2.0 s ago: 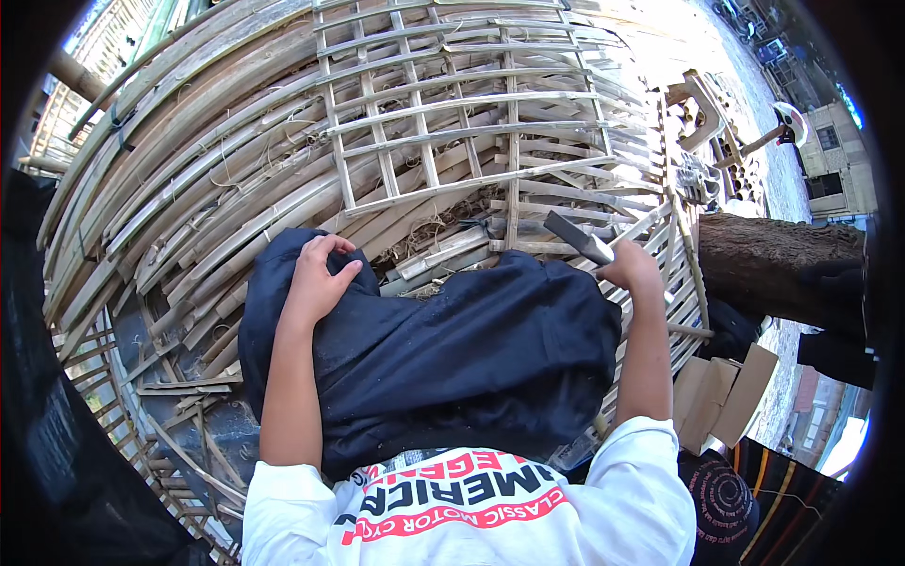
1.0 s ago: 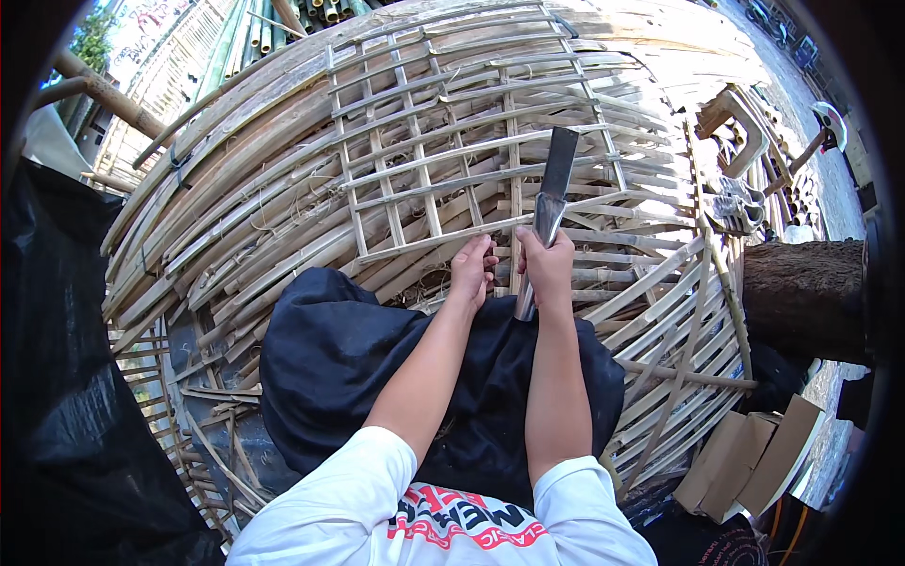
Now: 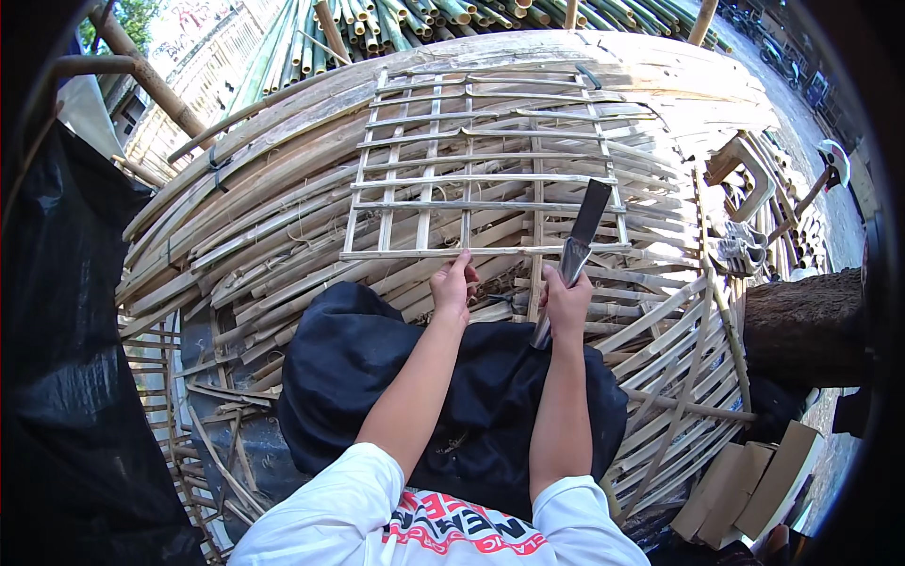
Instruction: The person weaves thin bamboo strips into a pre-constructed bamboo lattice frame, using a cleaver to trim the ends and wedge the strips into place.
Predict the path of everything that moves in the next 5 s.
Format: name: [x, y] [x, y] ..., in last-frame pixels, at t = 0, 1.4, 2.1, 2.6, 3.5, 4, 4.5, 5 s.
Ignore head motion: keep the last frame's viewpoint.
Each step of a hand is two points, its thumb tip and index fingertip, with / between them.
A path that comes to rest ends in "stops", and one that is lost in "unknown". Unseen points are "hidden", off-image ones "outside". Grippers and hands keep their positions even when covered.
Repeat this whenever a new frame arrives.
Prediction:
bamboo lattice frame: [474, 150] [388, 158] [393, 144] [382, 99] [393, 203] [324, 190] [334, 196] [325, 175]
metal-handled cleaver: [575, 253] [603, 259] [577, 142] [575, 110] [567, 181] [512, 174] [440, 109] [459, 108]
left hand: [464, 248]/[470, 259] [244, 190]/[239, 212] [224, 158]/[218, 182] [208, 117]/[203, 139] [231, 267]/[238, 272] [217, 228]/[219, 241] [216, 203]/[223, 229] [199, 184]/[208, 203]
right hand: [547, 263]/[555, 276] [574, 258]/[577, 265] [544, 139]/[552, 145] [537, 109]/[549, 115] [517, 191]/[528, 191] [482, 201]/[486, 193] [432, 126]/[440, 128] [441, 121]/[445, 125]

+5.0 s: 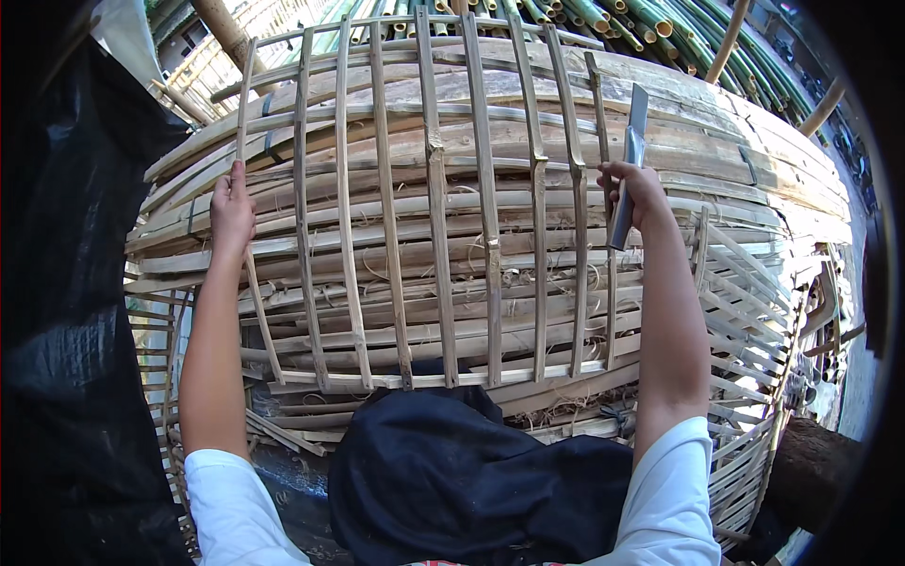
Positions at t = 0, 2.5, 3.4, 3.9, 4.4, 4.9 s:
bamboo lattice frame: [436, 191] hidden [706, 293] [658, 287] stops
metal-handled cleaver: [632, 158] [626, 520] [627, 460] [659, 427] [659, 417] [661, 410]
right hand: [606, 166]/[605, 170] [635, 512]/[646, 492] [633, 436]/[637, 430] [643, 409]/[647, 413] [644, 399]/[646, 405] [639, 396]/[645, 401]

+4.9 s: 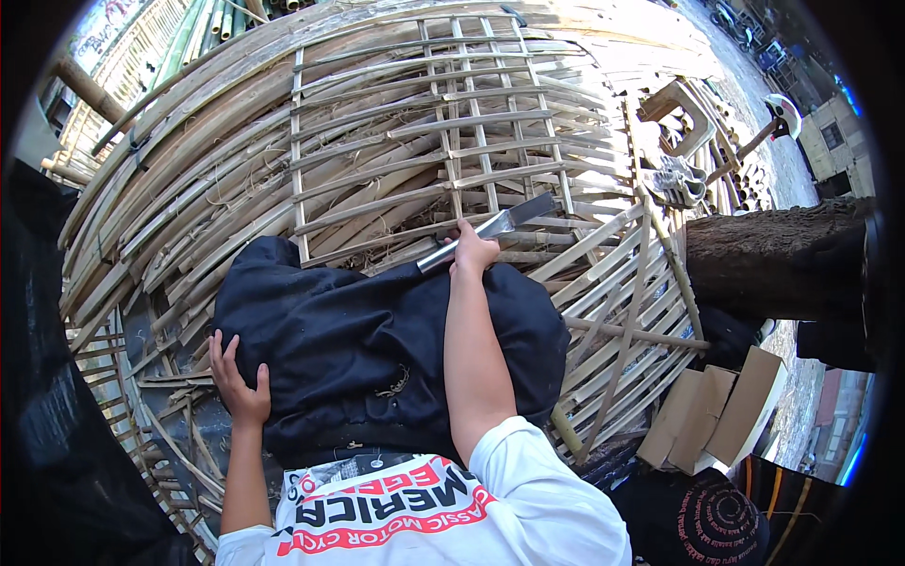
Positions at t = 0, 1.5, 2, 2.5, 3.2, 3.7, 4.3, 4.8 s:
bamboo lattice frame: [428, 125] [432, 127] [423, 122] [421, 124] [419, 127] [423, 123] [409, 113] [415, 112]
metal-handled cleaver: [493, 226] [547, 201] [497, 186] [502, 188] [503, 190] [501, 189] [490, 192] [489, 194]
left hand: [257, 366]/[234, 338] [331, 340]/[324, 315] [444, 235]/[457, 202] [445, 239]/[459, 211] [439, 240]/[452, 210] [432, 248]/[438, 207] [430, 255]/[454, 214] [441, 251]/[458, 213]
right hand: [459, 219]/[474, 225] [503, 207]/[510, 207] [487, 214]/[497, 207] [496, 219]/[501, 214] [494, 221]/[501, 214] [495, 220]/[503, 211] [488, 221]/[501, 208] [487, 226]/[496, 209]

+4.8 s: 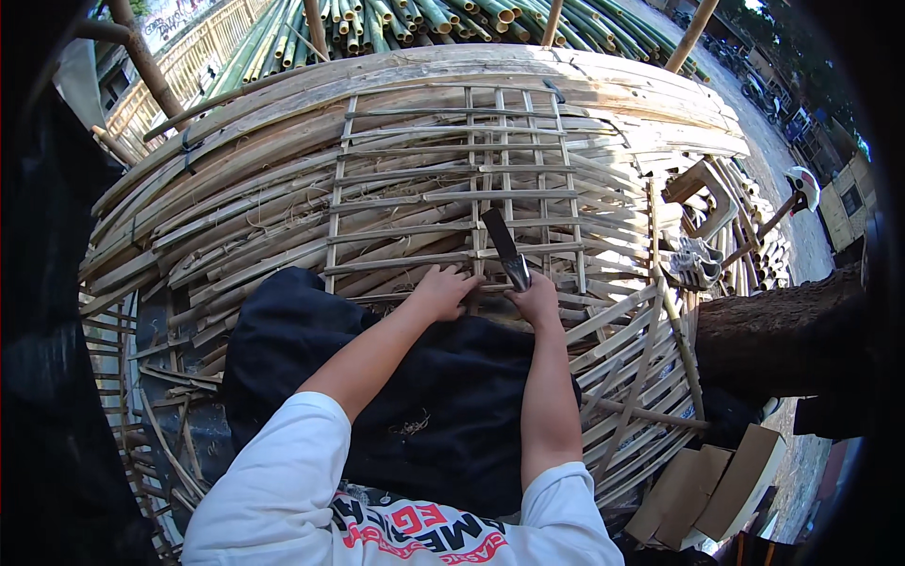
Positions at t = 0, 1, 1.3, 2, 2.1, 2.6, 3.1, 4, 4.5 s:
metal-handled cleaver: [513, 265] [516, 262] [530, 261] [568, 317] [601, 354] [553, 476] [466, 453] stops
left hand: [460, 312]/[482, 278] [397, 331]/[404, 287] [338, 344]/[329, 297] [351, 371]/[347, 331] [354, 377]/[353, 339] [367, 463]/[374, 445] [417, 518]/[450, 480] [439, 511]/[436, 499] [440, 509]/[438, 498]
right hand: [507, 295]/[518, 280] [509, 293]/[522, 278] [516, 286]/[532, 275] [573, 338]/[579, 336] [592, 374]/[601, 375] [543, 487]/[552, 488] [428, 459]/[437, 454] [526, 540]/[534, 534] [523, 535]/[532, 531]

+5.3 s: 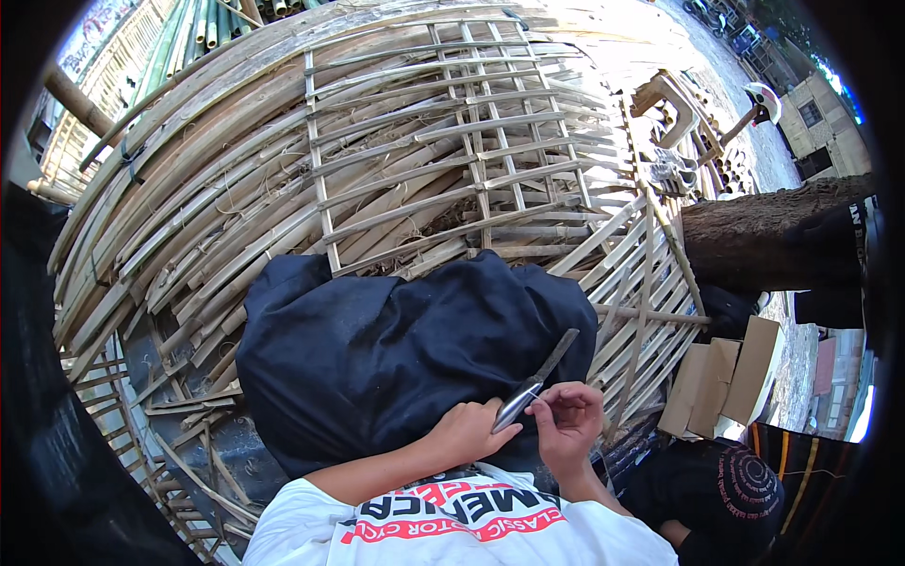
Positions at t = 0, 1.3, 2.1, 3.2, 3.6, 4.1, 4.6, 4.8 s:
bamboo lattice frame: [438, 125] [438, 125] [431, 139] [437, 155] [437, 158] [437, 162] stops
small nail: [539, 400] [524, 327] [486, 222] stops
left hand: [519, 429]/[493, 422] [518, 335]/[519, 319] [478, 239]/[482, 218] [483, 233]/[482, 219] [481, 234]/[480, 218] [482, 230]/[480, 218] [482, 232]/[481, 224] [481, 233]/[480, 226]
right hand: [538, 403]/[565, 391] [533, 333]/[544, 302] [493, 223]/[511, 209] [492, 223]/[515, 216] [488, 224]/[509, 215] [491, 225]/[513, 216] stops

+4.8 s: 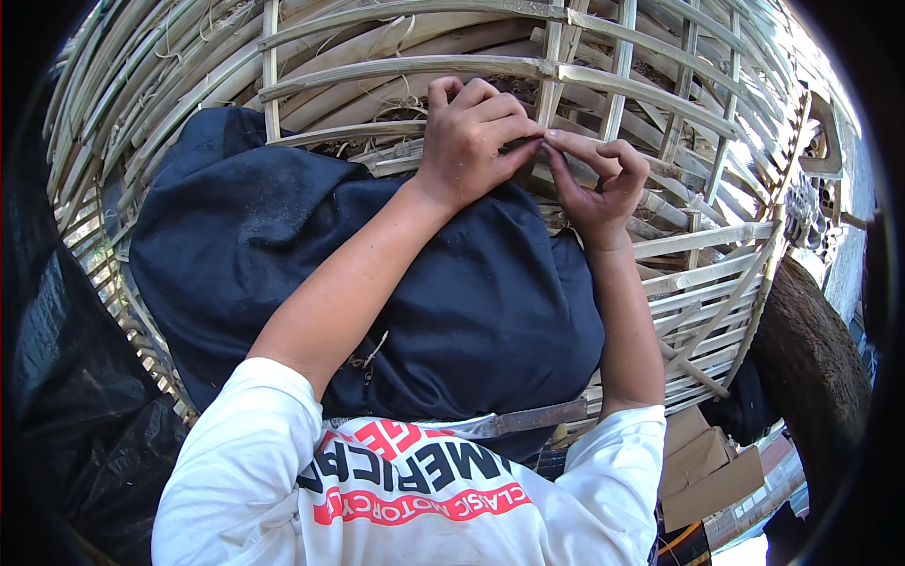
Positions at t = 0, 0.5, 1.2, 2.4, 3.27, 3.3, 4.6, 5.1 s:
bamboo lattice frame: [502, 11] [504, 13] outside outside outside outside outside outside
metal-handled cleaver: [482, 426] [482, 426] [477, 424] [631, 132] [594, 95] [594, 95] [633, 47] [691, 30]
left hand: [530, 143]/[534, 132] [540, 139]/[533, 135] [543, 136]/[537, 132] [539, 141]/[537, 131] [540, 149]/[540, 135] [539, 149]/[541, 135] [582, 100]/[583, 87] [622, 79]/[625, 60]
right hand: [546, 148]/[600, 137] [709, 329]/[759, 339] [406, 440]/[438, 413] [599, 167]/[602, 137] [572, 124]/[576, 115] [572, 123]/[576, 115] [610, 71]/[613, 70] [661, 46]/[653, 26]

